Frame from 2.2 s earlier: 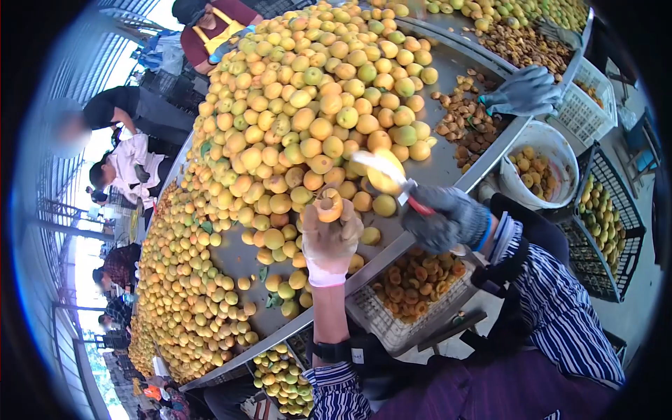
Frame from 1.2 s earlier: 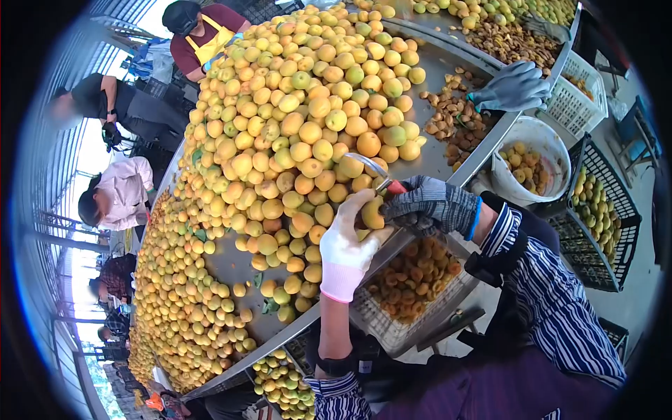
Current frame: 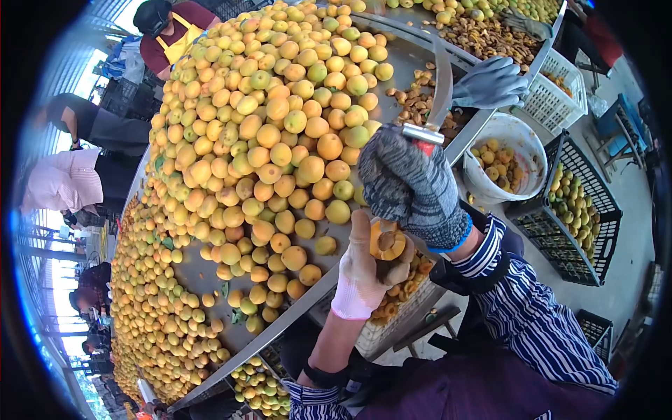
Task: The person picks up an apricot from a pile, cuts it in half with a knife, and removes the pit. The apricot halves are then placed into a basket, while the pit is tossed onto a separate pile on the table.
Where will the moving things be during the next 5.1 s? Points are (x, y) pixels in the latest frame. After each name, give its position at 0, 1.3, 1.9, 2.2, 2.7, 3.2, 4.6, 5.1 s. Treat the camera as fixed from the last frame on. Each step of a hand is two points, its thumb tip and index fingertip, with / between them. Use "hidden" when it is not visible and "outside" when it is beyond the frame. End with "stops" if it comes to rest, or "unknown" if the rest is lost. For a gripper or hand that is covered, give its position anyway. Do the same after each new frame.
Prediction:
curved knife with red handle: (428, 134) (369, 190) (418, 123) (472, 84) (371, 151) (322, 203) (336, 235) (331, 229)
halved orange apricot: (386, 241) (354, 224) (367, 249) (375, 293) hidden hidden hidden hidden
yellow apricot: (294, 257) (294, 257) (294, 257) (294, 257) (292, 254) (311, 231) (280, 220) (296, 213)
left hand: (362, 225)/(393, 223) (340, 221)/(342, 206) (360, 245)/(368, 231) (366, 294)/(360, 278) (289, 268)/(296, 245) (297, 239)/(301, 215) (271, 220)/(275, 203) (267, 213)/(295, 204)
right hand: (388, 142)/(371, 151) (356, 220)/(360, 213) (402, 151)/(401, 135) (447, 99)/(448, 86) (364, 164)/(364, 160) (316, 221)/(329, 234) (336, 250)/(336, 250) (330, 245)/(341, 243)

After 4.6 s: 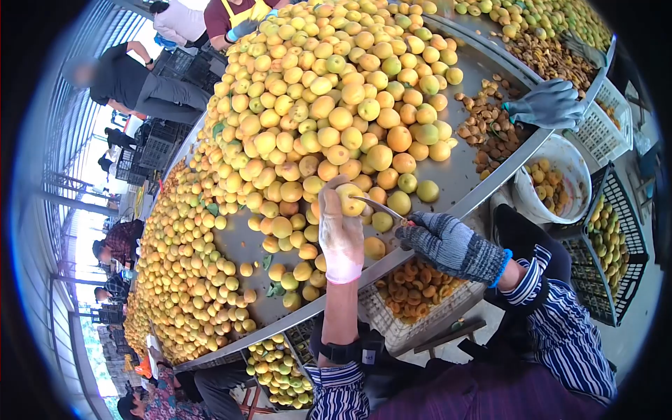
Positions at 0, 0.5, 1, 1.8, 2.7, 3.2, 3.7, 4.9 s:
curved knife with red handle: (404, 222) (397, 216) (403, 217) (404, 217) (399, 216) (391, 219) (400, 213) (390, 210)
yellow apricot: (350, 199) (363, 196) (378, 195) (379, 199) (375, 200) (373, 207) (385, 202) (382, 201)
left hand: (346, 197)/(348, 182) (339, 190)/(365, 187) (355, 180)/(385, 195) (374, 188)/(380, 196) (381, 195)/(365, 187) (373, 204)/(359, 193) (378, 200)/(365, 185) (374, 201)/(369, 198)
right hand: (402, 236)/(400, 237) (395, 231)/(403, 231) (403, 229)/(408, 226) (402, 228)/(410, 224) (400, 229)/(395, 182) (389, 234)/(387, 190) (399, 221)/(400, 185) (390, 218)/(385, 198)

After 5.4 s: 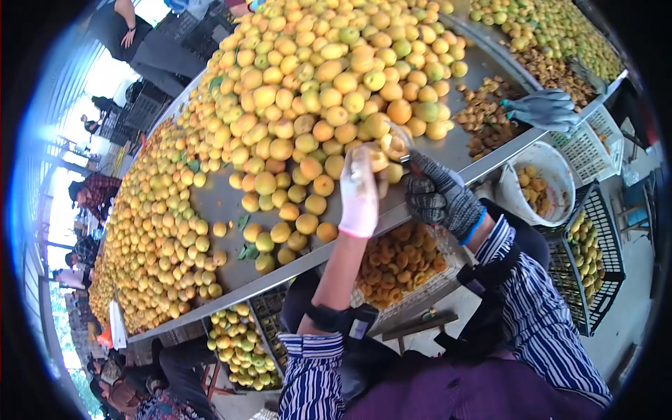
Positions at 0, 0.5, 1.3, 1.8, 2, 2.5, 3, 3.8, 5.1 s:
curved knife with red handle: (405, 155) (394, 156) (480, 24) (494, 49) (478, 65) (450, 82) (445, 96) (457, 100) (421, 150)
yellow apricot: (382, 152) (365, 160) (349, 167) (405, 174) (403, 176) (397, 185) (413, 182) (419, 195) (390, 170)
left hand: (376, 152)/(377, 154) (351, 179)/(347, 151) (335, 146)/(354, 134) (385, 146)/(409, 141) (371, 145)/(393, 140) (406, 182)/(388, 152) (404, 161)/(407, 159) (441, 199)/(407, 155) (386, 161)/(392, 155)
right hand: (416, 161)/(424, 179) (415, 164)/(400, 176) (461, 34)/(431, 27) (449, 32)/(419, 38) (428, 39)/(405, 50) (403, 68)/(389, 72) (423, 86)/(423, 99) (426, 94)/(424, 87) (415, 160)/(410, 141)

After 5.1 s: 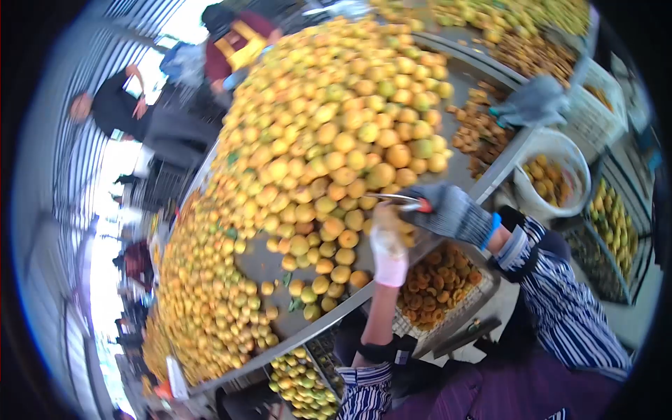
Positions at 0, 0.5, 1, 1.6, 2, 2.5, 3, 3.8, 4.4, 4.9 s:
curved knife with red handle: (414, 203) (419, 186) (417, 197) (430, 180) (417, 194) (422, 170) (532, 87) (371, 217) (359, 245) (386, 240)
yellow apricot: (396, 220) (384, 214) (395, 210) (406, 208) (399, 216) (374, 250) (441, 292) hidden hidden hidden
yellow apricot: hidden hidden hidden (335, 290) (335, 290) (335, 290) (335, 290) (323, 274) (337, 248) (341, 224)
left hand: (389, 216)/(396, 205) (382, 211)/(386, 202) (392, 215)/(400, 199) (425, 221)/(404, 189) (420, 236)/(392, 202) (399, 259)/(385, 231) (449, 300)/(447, 276) (337, 284)/(326, 268) (331, 268)/(330, 240) (335, 236)/(333, 217)
right hand: (410, 214)/(404, 196) (408, 208)/(401, 198) (417, 197)/(412, 180) (414, 195)/(414, 192) (411, 214)/(401, 201) (416, 183)/(413, 190) (509, 86)/(511, 86) (370, 220)/(369, 219) (358, 254)/(354, 250) (387, 253)/(382, 252)

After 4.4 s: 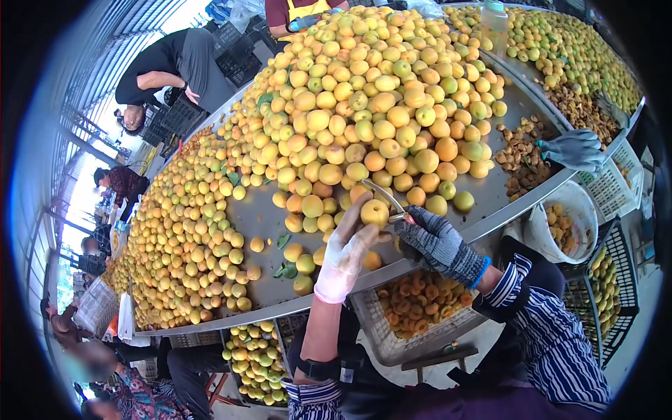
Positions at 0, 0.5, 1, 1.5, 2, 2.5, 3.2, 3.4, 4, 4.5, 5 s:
curved knife with red handle: (404, 215) (437, 217) (446, 214) (442, 215) (443, 213) (438, 215) (437, 214) (438, 215) (438, 211) (438, 215) (453, 206)
yellow apricot: (374, 213) (389, 187) (400, 181) (402, 185) (405, 189) (413, 188) (411, 187) (413, 191) (420, 189) (416, 194) (435, 186)
left hand: (369, 230)/(371, 201) (388, 195)/(386, 176) (403, 188)/(396, 168) (407, 189)/(398, 172) (407, 185)/(403, 178) (414, 178)/(417, 190) (394, 181)/(410, 187) (409, 190)/(407, 188) (417, 178)/(420, 185) (409, 203)/(409, 193) (448, 187)/(432, 178)
right hand: (404, 224)/(394, 220) (436, 231)/(427, 230) (443, 227)/(441, 222) (438, 230)/(444, 225) (443, 227)/(445, 224) (436, 231)/(440, 223) (436, 229)/(435, 222) (436, 229)/(437, 223) (432, 224)/(434, 227) (436, 230)/(440, 224) (451, 217)/(456, 178)

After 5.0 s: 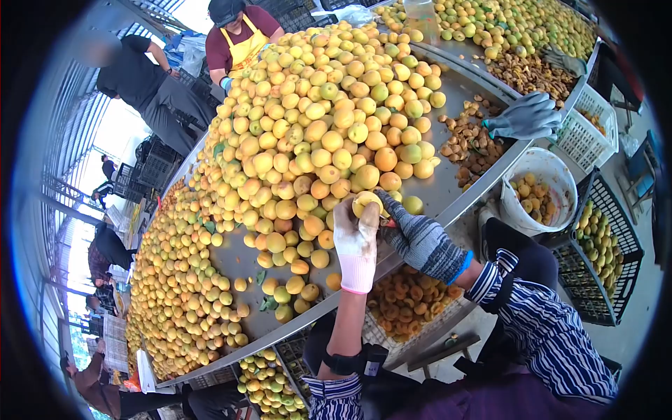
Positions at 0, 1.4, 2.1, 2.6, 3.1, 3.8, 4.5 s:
curved knife with red handle: (385, 222) (384, 222) (416, 161) (434, 143) (400, 187) (438, 139) (399, 200)
yellow apricot: (366, 206) (360, 216) (366, 227) (406, 239) (410, 250) (399, 230) (377, 222)
left hand: (372, 206)/(360, 200) (342, 219)/(361, 214) (339, 214)/(378, 211) (380, 215)/(420, 232) (395, 236)/(406, 238) (391, 222)/(399, 217) (362, 210)/(381, 197)
right hand: (385, 232)/(384, 193) (392, 224)/(392, 239) (395, 175)/(390, 173) (397, 151)/(378, 151) (371, 204)/(359, 199) (418, 145)/(404, 154) (389, 227)/(384, 207)

